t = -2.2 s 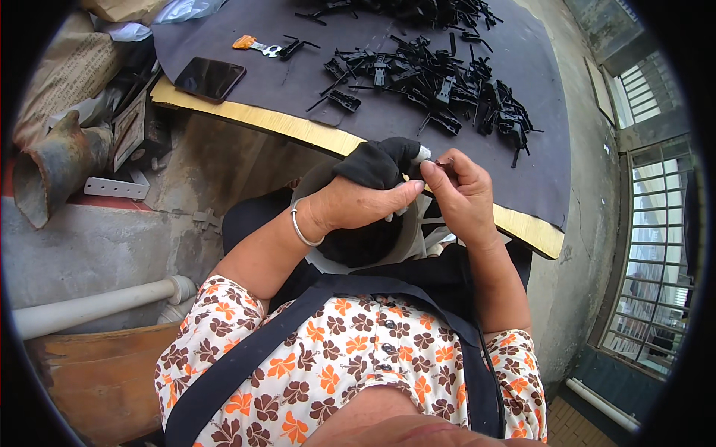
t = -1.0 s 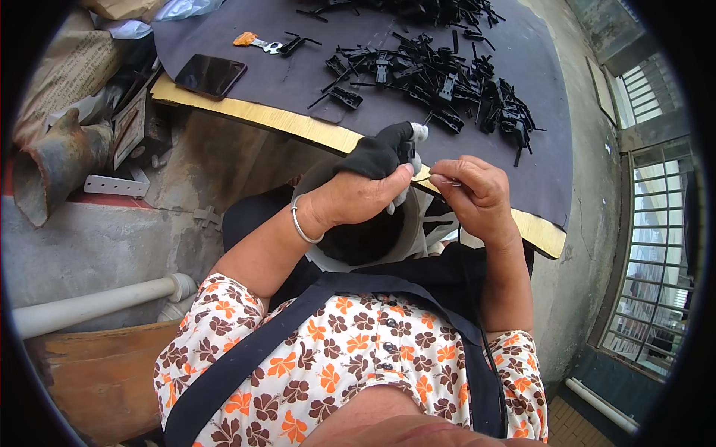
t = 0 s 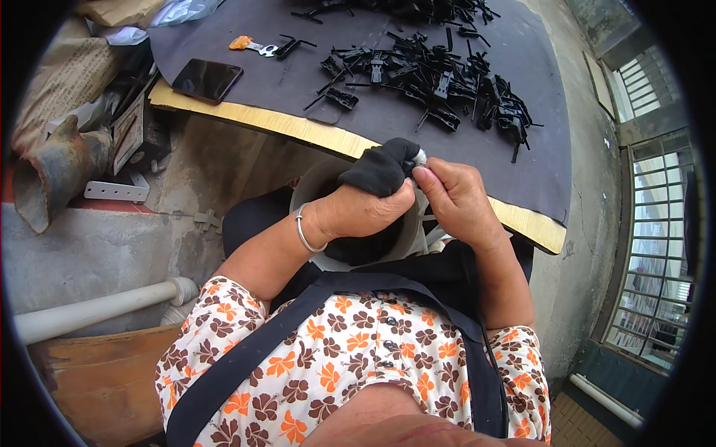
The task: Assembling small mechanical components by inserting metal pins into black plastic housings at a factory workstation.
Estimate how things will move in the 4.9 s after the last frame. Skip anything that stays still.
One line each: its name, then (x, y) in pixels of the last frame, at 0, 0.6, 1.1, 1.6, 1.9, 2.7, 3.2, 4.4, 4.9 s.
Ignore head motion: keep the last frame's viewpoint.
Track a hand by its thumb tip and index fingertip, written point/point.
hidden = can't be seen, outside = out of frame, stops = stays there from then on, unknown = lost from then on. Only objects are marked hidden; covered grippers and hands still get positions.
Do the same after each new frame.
black plastic housing: (443, 117) (443, 117) (421, 171) (414, 165) (408, 156) (403, 154) (411, 164) hidden hidden
black plastic housing: (341, 98) (341, 98) (341, 98) (341, 98) (341, 98) (341, 98) (341, 98) (341, 98) (402, 155)
small thin metal blade tool: hidden (453, 151) (447, 155) (439, 160) (436, 161) (426, 164) (433, 166) hidden hidden
left hand: (407, 179)/(422, 160) (407, 190)/(408, 179) (405, 173)/(421, 147) (414, 176)/(426, 151) (405, 170)/(420, 142) (410, 169)/(417, 142) (407, 176)/(423, 155) (395, 197)/(405, 186) (397, 168)/(403, 135)
right hand: (418, 170)/(428, 182) (439, 152)/(448, 159) (432, 181)/(437, 160) (421, 160)/(435, 166) (423, 163)/(432, 174) (422, 176)/(423, 171) (417, 176)/(428, 176) (373, 111)/(383, 87) (420, 149)/(419, 148)

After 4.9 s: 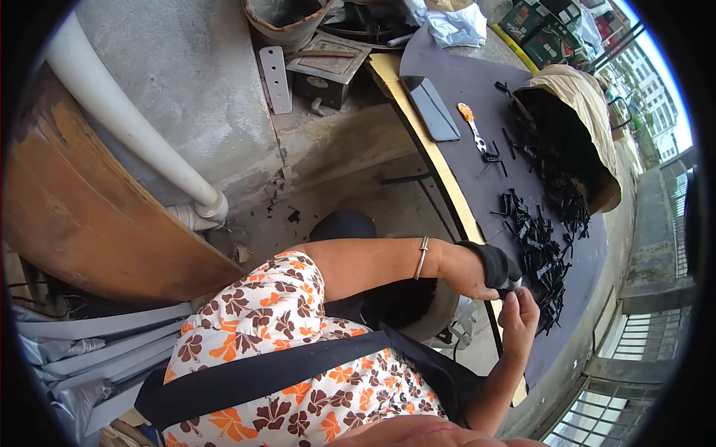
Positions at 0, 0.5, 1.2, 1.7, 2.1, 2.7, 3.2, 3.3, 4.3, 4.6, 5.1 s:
black plastic housing: (507, 292) (521, 271) (518, 266) (512, 270) (510, 259) (506, 278) hidden hidden hidden hidden hidden
black plastic housing: hidden hidden hidden hidden hidden hidden hidden hidden (537, 280) (530, 278) (515, 277)
small thin metal blade tool: hidden hidden hidden hidden (507, 292) (522, 289) (532, 287) hidden hidden hidden hidden
left hand: (495, 295)/(510, 279) (516, 273)/(522, 265) (510, 274)/(517, 262) (502, 279)/(501, 273) (501, 271)/(505, 268) (500, 284)/(501, 283) (493, 293)/(497, 291) (490, 293)/(498, 293) (508, 289)/(529, 265) (517, 276)/(525, 266) (505, 274)/(520, 269)
right hand: (508, 293)/(506, 292) (519, 274)/(524, 280) (513, 273)/(503, 282) (515, 274)/(499, 279) (506, 291)/(507, 287) (502, 281)/(494, 292) (525, 286)/(529, 283) (537, 282)/(544, 264) (546, 273)/(545, 282) (533, 272)/(531, 277) (544, 281)/(542, 286)

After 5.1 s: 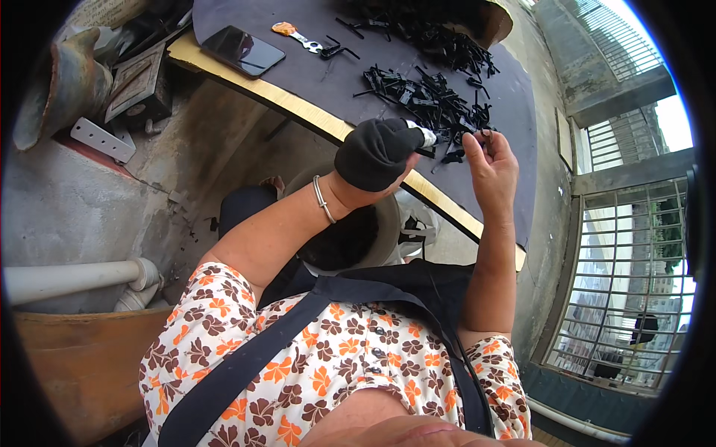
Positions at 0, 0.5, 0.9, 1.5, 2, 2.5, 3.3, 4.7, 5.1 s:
black plastic housing: (425, 151) (429, 182) (430, 162) (426, 164) (427, 160) (418, 147) (425, 170) hidden hidden
black plastic housing: (453, 156) (453, 156) (453, 156) (453, 156) (453, 156) (453, 156) (453, 156) (430, 178) (428, 174)
small thin metal blade tool: hidden hidden (438, 184) hidden hidden (432, 171) hidden (431, 198) (441, 177)
left hand: (412, 154)/(424, 140) (424, 156)/(438, 158) (426, 167)/(429, 156) (426, 171)/(429, 150) (425, 170)/(429, 155) (423, 162)/(422, 151) (421, 182)/(424, 179) (427, 174)/(436, 163) (429, 185)/(437, 166)
right hand: (465, 136)/(467, 142) (451, 167)/(442, 159) (425, 183)/(438, 176) (432, 169)/(433, 184) (432, 166)/(424, 179) (430, 172)/(426, 171) (425, 177)/(421, 190) (422, 193)/(436, 185) (445, 176)/(439, 183)

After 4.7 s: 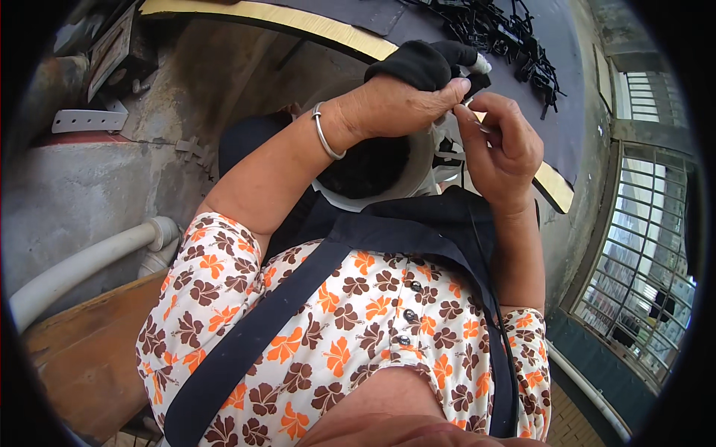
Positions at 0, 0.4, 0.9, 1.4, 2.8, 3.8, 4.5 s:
black plastic housing: (475, 85) (470, 82) (466, 76) (465, 75) (461, 71) hidden hidden
black plastic housing: hidden hidden hidden hidden hidden (482, 68) (481, 96)
small thin metal blade tool: (474, 115) (484, 91) hidden hidden (467, 91) hidden hidden
left hand: (467, 85)/(477, 73) (470, 100)/(479, 78) (455, 89)/(465, 74) (455, 89)/(464, 69) (457, 89)/(467, 74) (449, 74)/(465, 58) (472, 100)/(478, 82)
right hand: (463, 109)/(480, 99) (490, 90)/(482, 99) (468, 77)/(452, 89) (468, 77)/(450, 93) (471, 94)/(464, 105) (477, 75)/(482, 69) (488, 68)/(493, 67)

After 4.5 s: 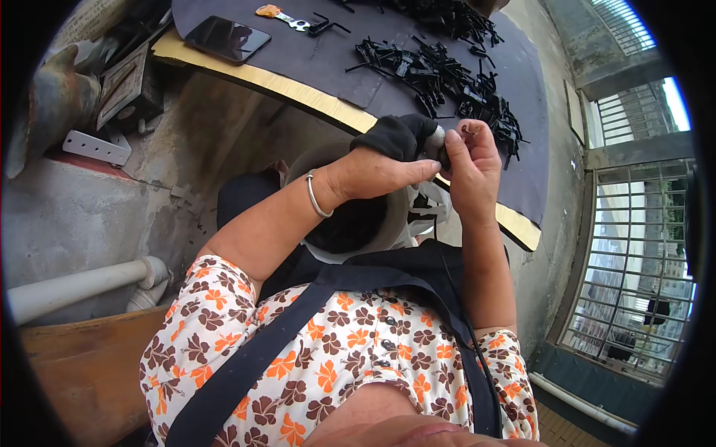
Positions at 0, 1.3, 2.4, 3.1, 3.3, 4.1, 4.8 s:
black plastic housing: (443, 156) (431, 139) (428, 142) (424, 141) hidden hidden hidden
black plastic housing: hidden (427, 105) (427, 105) (427, 105) (427, 105) (426, 133) (425, 139)
small thin metal blade tool: hidden hidden (441, 147) (457, 144) (461, 143) (439, 157) (441, 155)
left hand: (435, 161)/(441, 144) (421, 151)/(436, 131) (427, 161)/(429, 160) (418, 163)/(420, 156) (418, 163)/(420, 153) (422, 144)/(427, 124) (420, 148)/(429, 128)
right hand: (450, 131)/(455, 129) (428, 145)/(425, 160) (430, 151)/(430, 152) (424, 145)/(421, 163) (446, 148)/(452, 157) (433, 151)/(437, 147) (424, 139)/(415, 147)

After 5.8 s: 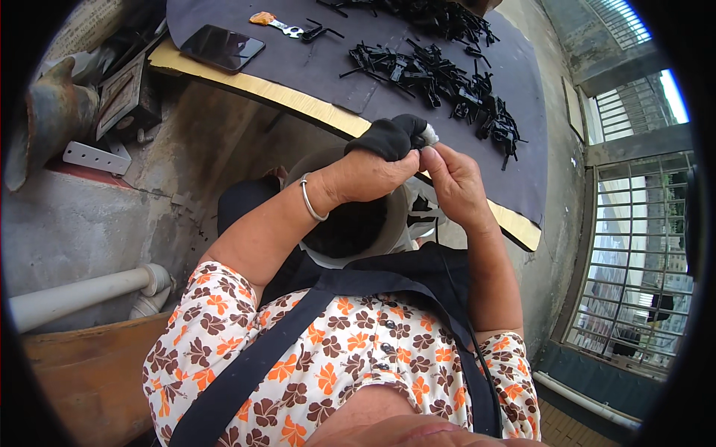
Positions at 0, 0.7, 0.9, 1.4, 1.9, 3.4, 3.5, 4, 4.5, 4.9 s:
black plastic housing: (431, 97) (439, 97) (435, 97) (424, 146) (415, 136) (415, 140) (415, 139) hidden hidden hidden
black plastic housing: hidden hidden hidden hidden hidden (460, 109) (460, 109) (445, 133) (427, 160) (419, 134)
small thin metal blade tool: (445, 137) (453, 112) (455, 106) (451, 133) hidden (430, 146) (434, 139) (450, 110) (441, 130) (430, 152)
left hand: (416, 152)/(427, 139) (409, 155)/(416, 144) (401, 125)/(409, 107) (424, 146)/(433, 134) (415, 145)/(416, 131) (413, 153)/(426, 136) (414, 153)/(424, 141) (404, 156)/(405, 148) (414, 149)/(424, 133) (417, 139)/(425, 120)
right hand: (421, 152)/(420, 162) (435, 94)/(446, 102) (445, 107)/(445, 115) (429, 131)/(438, 147) (420, 139)/(422, 154) (425, 149)/(425, 166) (423, 147)/(424, 163) (439, 114)/(448, 119) (427, 168)/(434, 152) (413, 149)/(423, 145)

